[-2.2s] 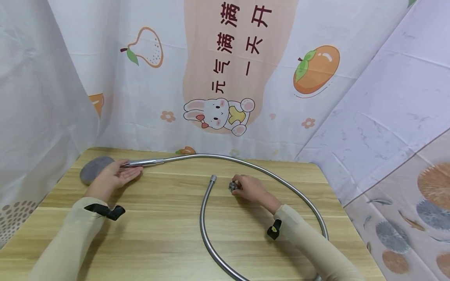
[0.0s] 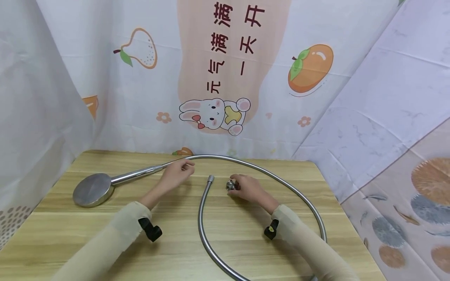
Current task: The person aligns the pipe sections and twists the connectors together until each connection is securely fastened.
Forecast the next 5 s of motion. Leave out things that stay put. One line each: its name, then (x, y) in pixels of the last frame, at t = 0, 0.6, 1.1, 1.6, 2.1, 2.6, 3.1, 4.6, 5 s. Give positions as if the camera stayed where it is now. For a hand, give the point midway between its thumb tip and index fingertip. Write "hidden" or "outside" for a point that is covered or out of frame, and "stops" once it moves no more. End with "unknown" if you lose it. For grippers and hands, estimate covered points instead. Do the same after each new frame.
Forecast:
flexible metal shower hose: (201, 230) (201, 230) (201, 231) (197, 229) (190, 228) (189, 226) (189, 223) (192, 211) (190, 209)
small metal valve connector: (231, 185) (231, 185) (231, 184) (231, 184) (231, 184) (231, 185) (230, 185) (230, 165) (230, 148)
left hand: (191, 167) (207, 177) (208, 184) (207, 183) (205, 181) (205, 180) (206, 175) (209, 156) (210, 154)
right hand: (227, 187) (227, 187) (227, 187) (227, 188) (226, 189) (226, 189) (225, 190) (225, 165) (228, 144)

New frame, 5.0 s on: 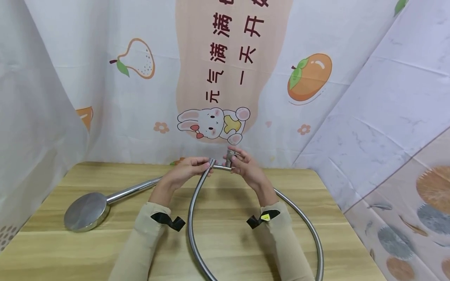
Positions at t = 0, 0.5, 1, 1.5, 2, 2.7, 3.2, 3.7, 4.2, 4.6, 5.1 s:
left hand: (210, 164) (214, 166) (214, 165) (218, 166) (218, 166) (218, 168) (217, 169) (218, 169) (219, 172) stops

